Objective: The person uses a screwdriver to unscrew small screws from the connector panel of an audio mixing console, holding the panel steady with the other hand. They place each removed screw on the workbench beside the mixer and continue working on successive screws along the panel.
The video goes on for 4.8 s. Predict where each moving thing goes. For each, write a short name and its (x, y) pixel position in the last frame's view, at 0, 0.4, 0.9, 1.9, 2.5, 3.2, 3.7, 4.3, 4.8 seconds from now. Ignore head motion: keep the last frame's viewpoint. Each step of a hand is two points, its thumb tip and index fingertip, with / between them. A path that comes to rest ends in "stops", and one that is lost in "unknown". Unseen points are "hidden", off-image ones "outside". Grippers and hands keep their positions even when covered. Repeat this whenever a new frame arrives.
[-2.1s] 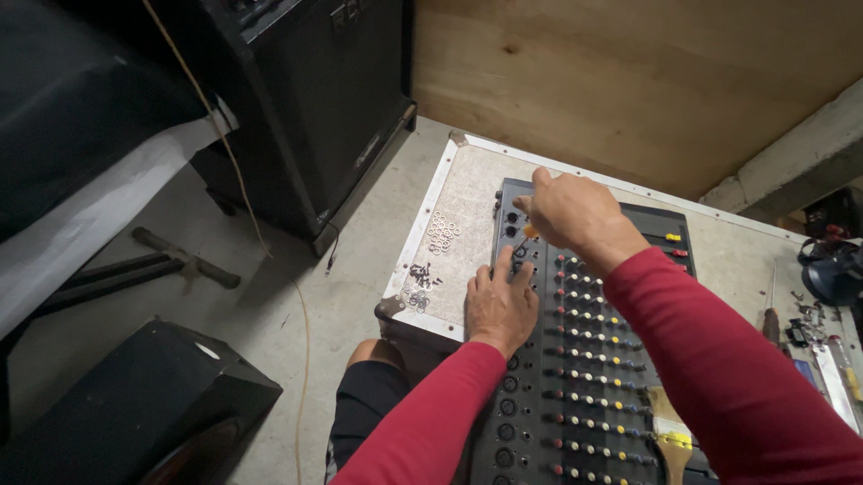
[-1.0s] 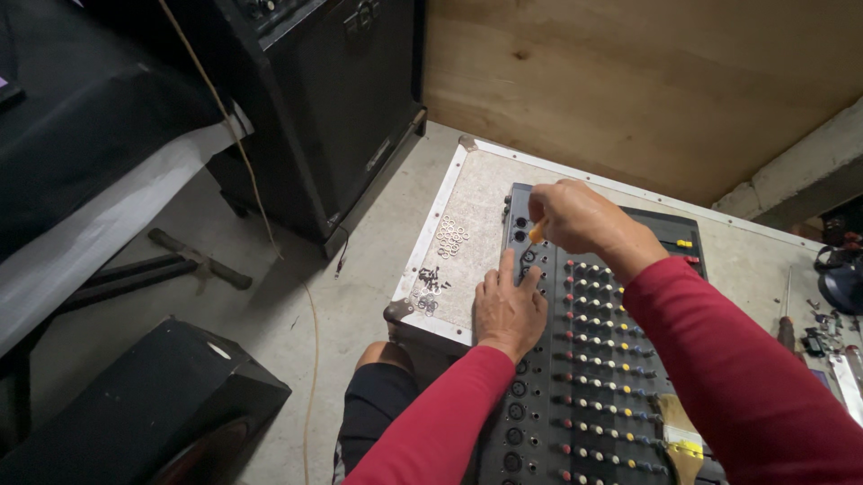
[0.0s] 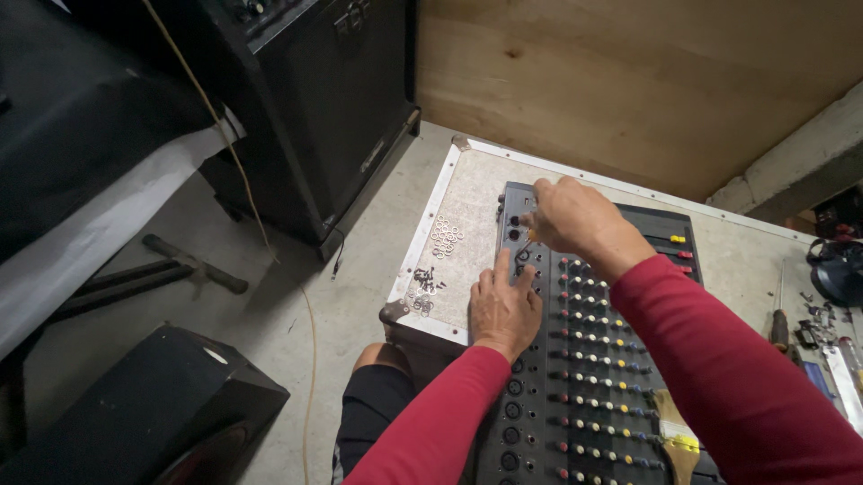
right hand: (525, 220)/(550, 206) (525, 214)/(557, 219) (537, 230)/(541, 216) (533, 229)/(545, 220) (526, 227)/(536, 203) (520, 212)/(545, 202) (547, 225)/(535, 218) (544, 225)/(546, 222) (516, 210)/(534, 206)

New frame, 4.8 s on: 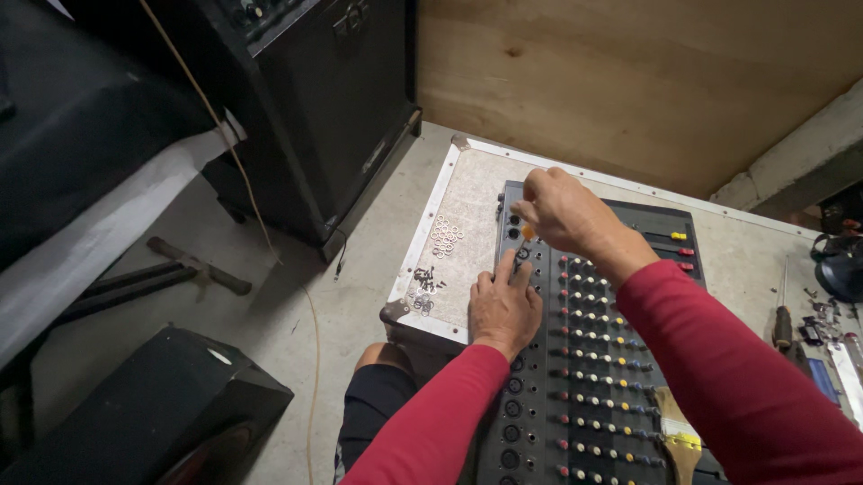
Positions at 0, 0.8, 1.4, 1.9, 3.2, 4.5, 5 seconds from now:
orange-handled screwdriver: (530, 232) (543, 223) (545, 222) (544, 222) (542, 222) (552, 220) (545, 224)
right hand: (514, 207)/(532, 203) (540, 201)/(551, 178) (554, 199)/(557, 177) (550, 205)/(557, 176) (549, 206)/(551, 179) (550, 208)/(569, 178) (520, 244)/(529, 226)

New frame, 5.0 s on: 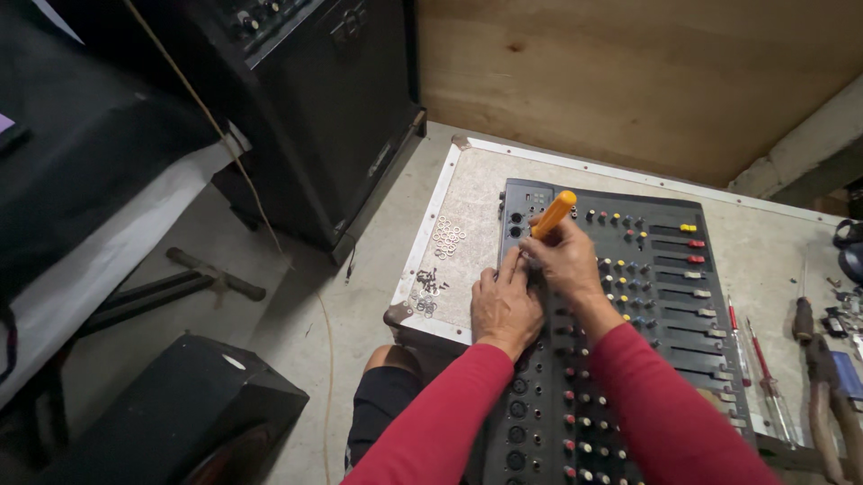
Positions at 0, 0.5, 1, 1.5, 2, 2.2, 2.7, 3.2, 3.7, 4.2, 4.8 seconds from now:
orange-handled screwdriver: (549, 220) (558, 224) (562, 224) (556, 224) (551, 216) (555, 214) (547, 217) (555, 218) (540, 228) (546, 237) (553, 247)

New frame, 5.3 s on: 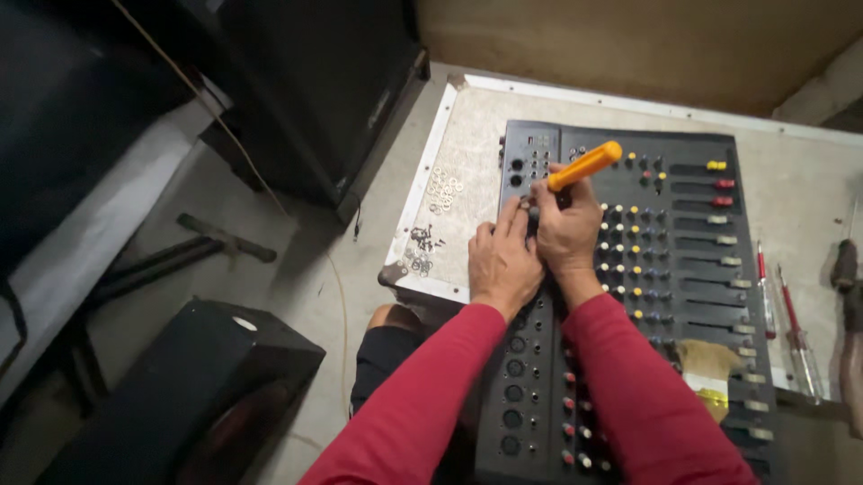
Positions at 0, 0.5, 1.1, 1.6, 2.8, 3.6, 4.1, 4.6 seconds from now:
orange-handled screwdriver: (577, 170) (580, 204) (577, 235) (572, 241) hidden hidden hidden (647, 271)
left hand: (533, 241)/(525, 207) (533, 241)/(526, 215) (476, 259)/(464, 237) (466, 262)/(453, 242) outside/(452, 453) outside/(292, 429) outside (585, 313)/(587, 295)
right hand: (540, 185)/(552, 170) (542, 204)/(554, 192) (533, 233)/(542, 223) (528, 243)/(537, 232) outside unknown

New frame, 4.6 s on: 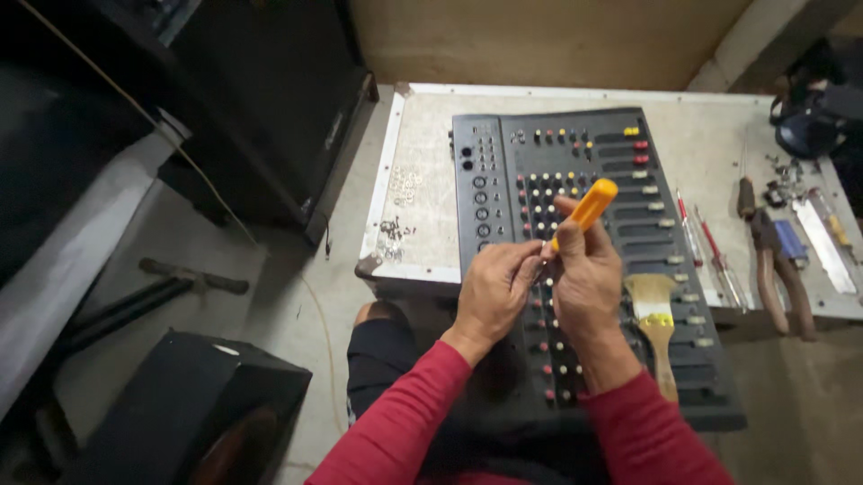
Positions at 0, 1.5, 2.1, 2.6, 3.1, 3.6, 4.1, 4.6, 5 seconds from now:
orange-handled screwdriver: (583, 216) (561, 215) (541, 224) (542, 193) (554, 130) (532, 116) (515, 104) (511, 124) (507, 132)
left hand: (538, 259)/(538, 245) (524, 248)/(523, 243) (515, 238)/(513, 228) (513, 226)/(512, 216) (511, 214)/(461, 173) (513, 204)/(459, 161) stops
right hand: (574, 226)/(566, 204) (542, 220)/(559, 198) (524, 226)/(539, 219) (538, 198)/(554, 168) (551, 130)/(576, 90) (530, 116)/(550, 74) (512, 105)/(528, 65) (508, 124)/(522, 87) (503, 128)/(516, 103)

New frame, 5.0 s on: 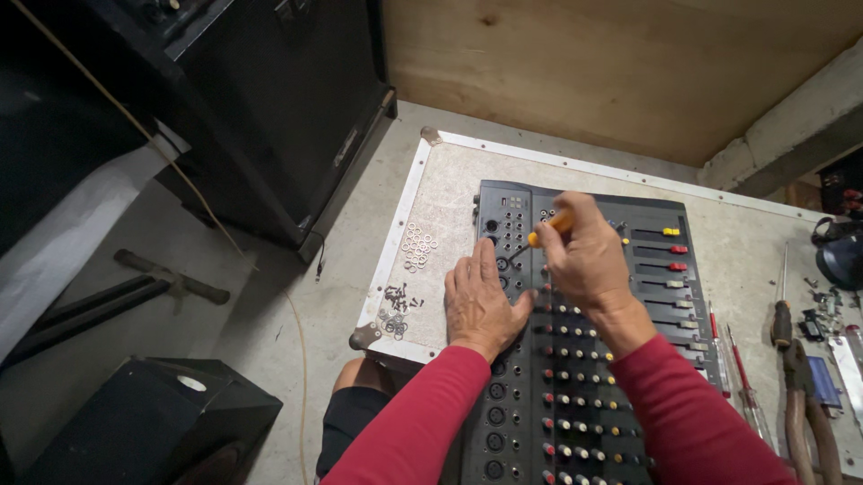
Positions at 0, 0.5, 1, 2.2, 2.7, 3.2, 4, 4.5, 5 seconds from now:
orange-handled screwdriver: (545, 230) (524, 236) stops
left hand: (530, 295)/(483, 239) (532, 292)/(484, 238) (533, 291)/(485, 239) (531, 290)/(508, 246) (519, 288)/(510, 268) (517, 288)/(511, 267) (519, 288)/(511, 264) (516, 286)/(492, 256) (518, 286)/(495, 258)
right hand: (541, 224)/(561, 202) (527, 215)/(560, 213) (530, 215)/(558, 208) (531, 220)/(554, 209) (535, 216)/(557, 213) (531, 217)/(553, 212) (526, 220)/(551, 213) (528, 228)/(540, 218) (548, 227)/(542, 230)

